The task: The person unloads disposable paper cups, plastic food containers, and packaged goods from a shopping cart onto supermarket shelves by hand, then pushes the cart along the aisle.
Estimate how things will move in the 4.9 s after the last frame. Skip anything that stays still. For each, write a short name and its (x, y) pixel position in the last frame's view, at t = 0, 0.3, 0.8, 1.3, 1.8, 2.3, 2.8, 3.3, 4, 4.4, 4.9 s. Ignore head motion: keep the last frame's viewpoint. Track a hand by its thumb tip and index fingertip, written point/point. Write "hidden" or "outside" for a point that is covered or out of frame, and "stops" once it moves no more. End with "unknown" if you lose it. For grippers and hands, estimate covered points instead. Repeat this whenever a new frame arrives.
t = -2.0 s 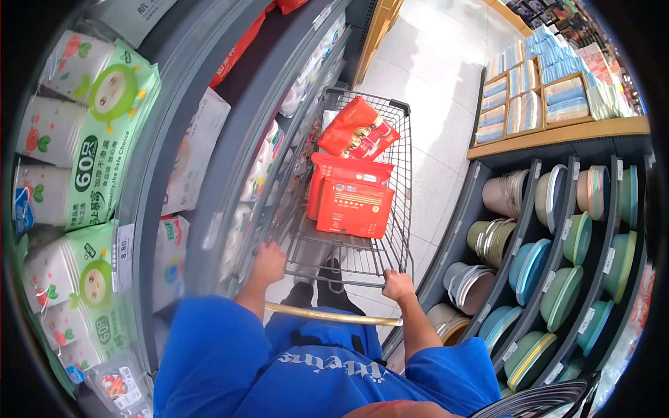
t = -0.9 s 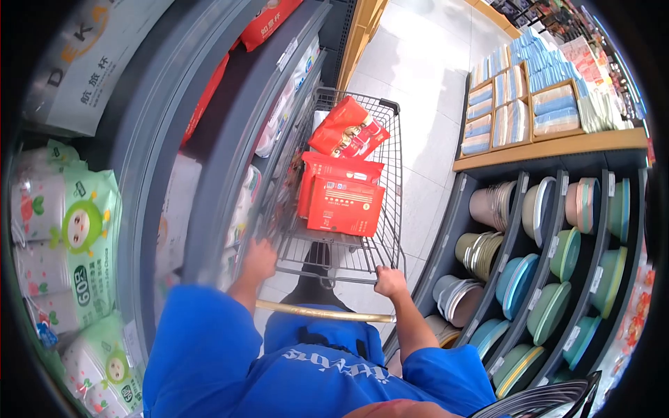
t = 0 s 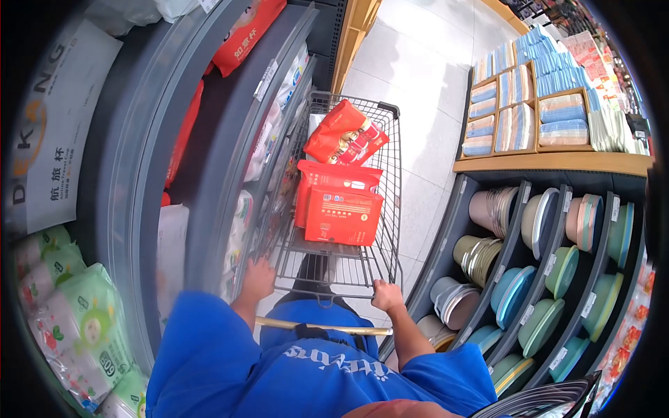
wire shopping cart: (339, 209) (339, 205) (342, 199) (346, 191) (359, 176) (364, 176) (365, 172) (361, 170) (371, 208) (331, 312) (331, 312)
red pack of paper cups: (346, 136) (346, 136) (346, 136) (346, 136) (346, 136) (355, 110) (359, 110) (375, 104) (373, 173) (480, 189) (436, 224)
left hand: (269, 282)/(268, 274) (269, 278)/(270, 271) (272, 272)/(271, 266) (279, 262)/(277, 257) (291, 260)/(289, 248) (333, 135)/(320, 125) (341, 124)/(321, 109) (360, 126)/(345, 111) (335, 230)/(347, 214) (421, 277)/(418, 220) (302, 275)/(314, 210)
right hand: (378, 295)/(378, 287) (379, 292)/(380, 284) (383, 286)/(383, 278) (392, 274)/(391, 267) (408, 263)/(405, 254) (406, 270)/(405, 260) (403, 274)/(401, 263) (401, 271)/(401, 261) (388, 263)/(393, 234) (467, 267)/(459, 243) (488, 273)/(473, 239)

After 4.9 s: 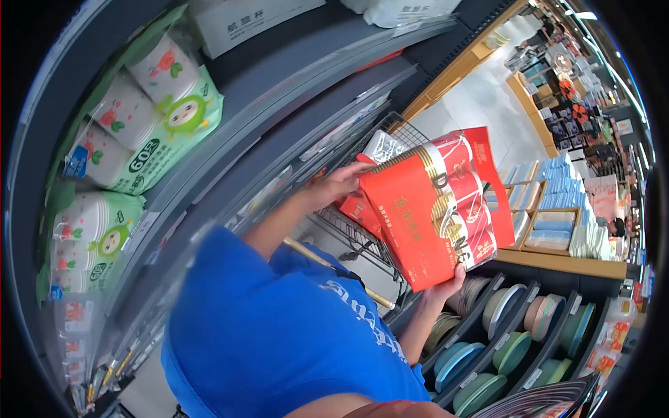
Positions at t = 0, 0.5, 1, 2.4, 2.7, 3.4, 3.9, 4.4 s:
red pack of paper cups: (437, 209) (376, 213) (305, 218) (164, 232) stops
left hand: (361, 183)/(374, 165) (333, 223)/(344, 188) (269, 248)/(246, 218) (152, 274)/(136, 294) (276, 262)/(264, 254) (384, 334)/(405, 336) (232, 269)/(259, 261) (279, 195)/(291, 186)
right hand: (459, 268)/(454, 245) (427, 254)/(433, 231) (348, 261)/(357, 224) (346, 264)/(345, 246) (370, 240)/(371, 222) (474, 317)/(484, 274) (507, 357)/(503, 337) (478, 313)/(489, 282)

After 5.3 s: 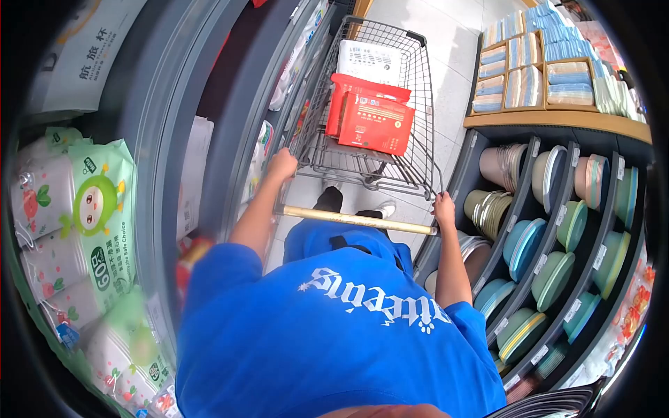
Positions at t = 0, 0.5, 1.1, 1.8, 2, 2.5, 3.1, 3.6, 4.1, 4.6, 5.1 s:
wire shopping cart: (371, 123) (369, 125) (383, 142) (394, 165) (388, 167) (380, 177) (374, 191) (355, 207) (336, 227) (325, 248) (323, 273)
left hand: (294, 157)/(288, 154) (293, 163)/(290, 161) (291, 190)/(282, 172) (316, 241)/(309, 217) (308, 245)/(305, 220) (303, 244)/(299, 226) (297, 256)/(293, 244) (287, 276)/(285, 265) (281, 297)/(279, 287) (271, 302)/(266, 293) (269, 318)/(265, 306)
right hand: (438, 194)/(438, 198) (436, 197)/(435, 201) (419, 229)/(424, 224) (411, 249)/(426, 232) (407, 248)/(423, 233) (402, 257)/(419, 243) (394, 267)/(408, 255) (395, 277)/(399, 267) (387, 292)/(390, 282) (351, 313)/(365, 298) (342, 328)/(356, 313)

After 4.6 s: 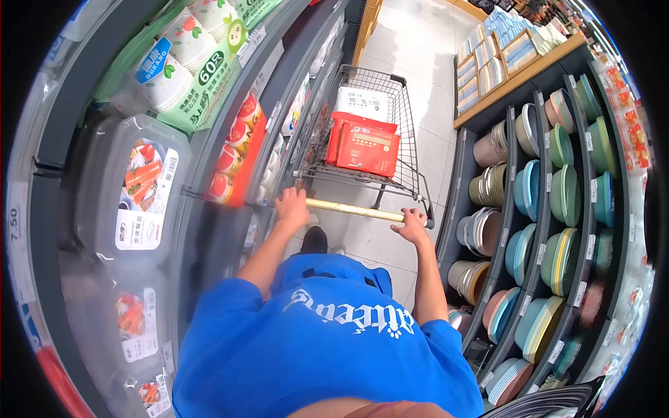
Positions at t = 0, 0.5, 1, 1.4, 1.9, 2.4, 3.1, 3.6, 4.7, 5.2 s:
wire shopping cart: (363, 141) (364, 167) (352, 192) (332, 214) (316, 249) (311, 273) (308, 316) (299, 334) (283, 371) (284, 378)
left hand: (305, 211)/(301, 197) (300, 236)/(296, 222) (288, 263)/(286, 254) (280, 282)/(279, 272) (271, 314)/(273, 302) (269, 330)/(269, 314) (267, 345)/(262, 338) (264, 360)/(259, 353) (257, 389)/(252, 383) (257, 392)/(251, 386)
right hand: (392, 229)/(404, 211) (385, 252)/(398, 231) (374, 276)/(387, 257) (379, 282)/(381, 275) (371, 314)/(369, 306) (358, 334)/(360, 324) (334, 374)/(338, 357) (323, 382)/(333, 368) (314, 404)/(329, 394) (314, 410)/(329, 399)

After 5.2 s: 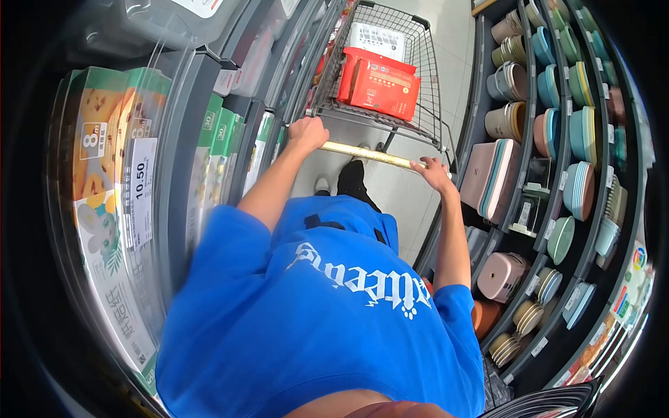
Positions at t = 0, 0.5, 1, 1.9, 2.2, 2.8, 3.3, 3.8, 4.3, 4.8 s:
wire shopping cart: (378, 83) (381, 82) (373, 74) (381, 70) (388, 63) (400, 51) (397, 47) (396, 46) (399, 44) (401, 44)
left hand: (324, 132)/(314, 129) (326, 132)/(315, 129) (323, 124)/(320, 116) (308, 112)/(309, 95) (307, 99)/(309, 95) (319, 83)/(321, 77) (320, 82)/(322, 76) (320, 81)/(322, 75) (328, 73)/(329, 71) (328, 80)/(330, 71)
right hand: (411, 165)/(423, 161) (413, 166)/(424, 161) (414, 153)/(425, 148) (429, 135)/(445, 117) (434, 129)/(445, 121) (445, 112)/(451, 107) (448, 106)/(450, 101) (448, 105)/(450, 99) (449, 103)/(452, 97) (452, 100)/(454, 93)

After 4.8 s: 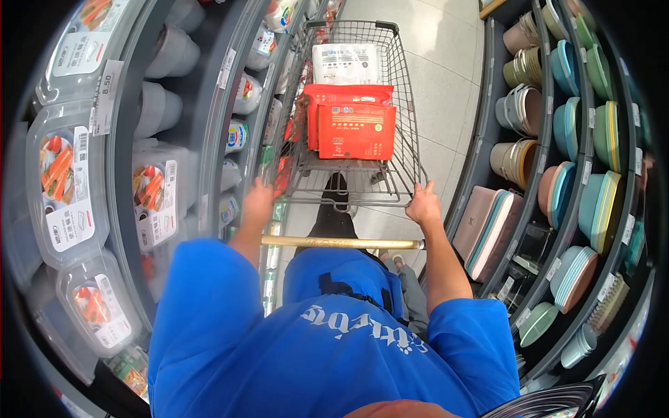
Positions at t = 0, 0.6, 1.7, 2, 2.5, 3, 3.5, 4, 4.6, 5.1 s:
wire shopping cart: (350, 132) (350, 103) (360, 58) (363, 50) (365, 41) (370, 30) (373, 22) (379, 11) (384, 1) outside
left hand: (266, 203)/(267, 191) (264, 166)/(266, 157) (273, 108)/(274, 102) (276, 100)/(277, 92) (282, 86)/(281, 81) (285, 71)/(286, 66) (289, 65)/(292, 57) (300, 47)/(301, 43) (305, 35)/(308, 29) (305, 15)/(307, 10)
right hand: (414, 203)/(419, 191) (420, 172)/(423, 163) (426, 121)/(433, 114) (430, 114)/(438, 107) (434, 107)/(441, 100) (438, 94)/(444, 89) (442, 81)/(448, 76) (447, 69)/(453, 64) (450, 53)/(456, 49) (444, 30)/(449, 28)

